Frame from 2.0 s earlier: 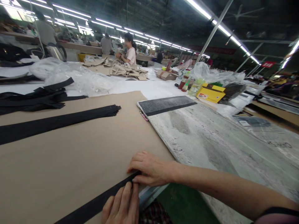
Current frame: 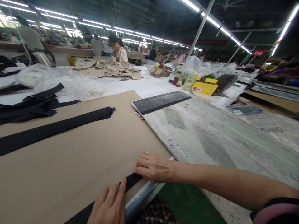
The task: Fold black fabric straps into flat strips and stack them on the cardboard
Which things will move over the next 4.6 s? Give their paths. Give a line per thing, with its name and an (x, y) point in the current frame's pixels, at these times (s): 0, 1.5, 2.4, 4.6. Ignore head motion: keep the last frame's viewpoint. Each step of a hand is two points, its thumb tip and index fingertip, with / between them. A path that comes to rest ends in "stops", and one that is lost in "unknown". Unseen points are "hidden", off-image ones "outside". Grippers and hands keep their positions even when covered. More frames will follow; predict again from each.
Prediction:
black fabric strap: (88, 213) (93, 210) (93, 210) (61, 155)
left hand: (117, 195)/(126, 177) (117, 198)/(132, 176) (120, 198)/(132, 175) outside
right hand: (139, 172)/(139, 173) (145, 170)/(136, 168) (148, 171)/(141, 170) (117, 121)/(120, 121)

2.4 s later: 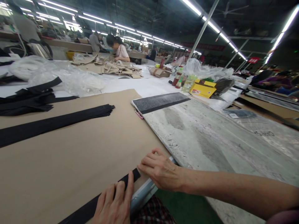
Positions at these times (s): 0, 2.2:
black fabric strap: (91, 208) (59, 151)
left hand: (119, 197)/(132, 173) outside
right hand: (147, 170)/(141, 168) (118, 118)/(120, 119)

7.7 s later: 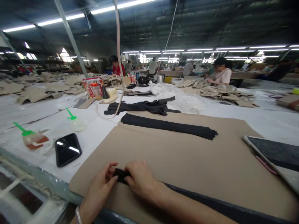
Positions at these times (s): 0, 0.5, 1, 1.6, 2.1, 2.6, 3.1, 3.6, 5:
black fabric strap: (192, 198) (191, 194) (188, 194) (187, 195) (187, 193) (199, 197) stops
left hand: (117, 174)/(117, 164) (116, 191)/(121, 177) (115, 189)/(119, 177) (113, 188)/(119, 177) (112, 187)/(118, 175) (113, 185)/(120, 173) (114, 183)/(127, 172) (115, 182)/(134, 173) (147, 197)/(159, 183)
right hand: (127, 177)/(125, 175) (125, 173)/(122, 171) (126, 174)/(120, 173) (127, 177)/(122, 177) (127, 178)/(117, 171) (134, 177)/(134, 180) (138, 181)/(137, 181) (149, 184)/(146, 183) (171, 193)/(172, 194)

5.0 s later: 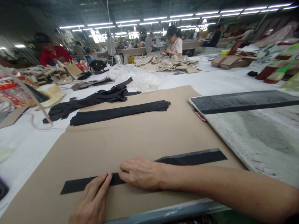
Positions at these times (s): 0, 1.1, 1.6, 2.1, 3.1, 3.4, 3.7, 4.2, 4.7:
black fabric strap: (152, 165) (141, 174) (145, 174) (151, 174) (164, 172) (168, 172) (158, 174) (161, 173) (162, 173)
left hand: (102, 193)/(112, 174) (97, 193)/(122, 174) unknown
right hand: (124, 178)/(126, 178) (144, 176)/(144, 175) (160, 172)/(160, 174) (164, 174)/(162, 173) (186, 170)/(184, 169) (191, 169)/(189, 169) (192, 169)/(190, 168) (205, 167)/(200, 165) (214, 168)/(209, 166)

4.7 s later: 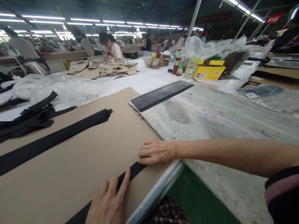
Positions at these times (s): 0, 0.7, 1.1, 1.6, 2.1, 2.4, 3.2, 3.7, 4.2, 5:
black fabric strap: (90, 208) (99, 201) (104, 197) (108, 194) (108, 194) (105, 196) (83, 217) (100, 199) (96, 202) (50, 193)
left hand: (111, 195)/(129, 170) (120, 184)/(135, 165) (126, 181)/(140, 162) (126, 181)/(140, 162) (128, 182)/(140, 162) (130, 183)/(139, 163) (111, 201)/(115, 184) (92, 218)/(94, 197) outside unknown
right hand: (144, 163)/(143, 162) (151, 158)/(151, 157) (155, 155)/(156, 154) (159, 150)/(159, 151) (166, 149)/(160, 149) (158, 159)/(148, 156) (139, 181)/(128, 176) (127, 190)/(113, 184) (127, 188)/(111, 180) (114, 150)/(115, 148)

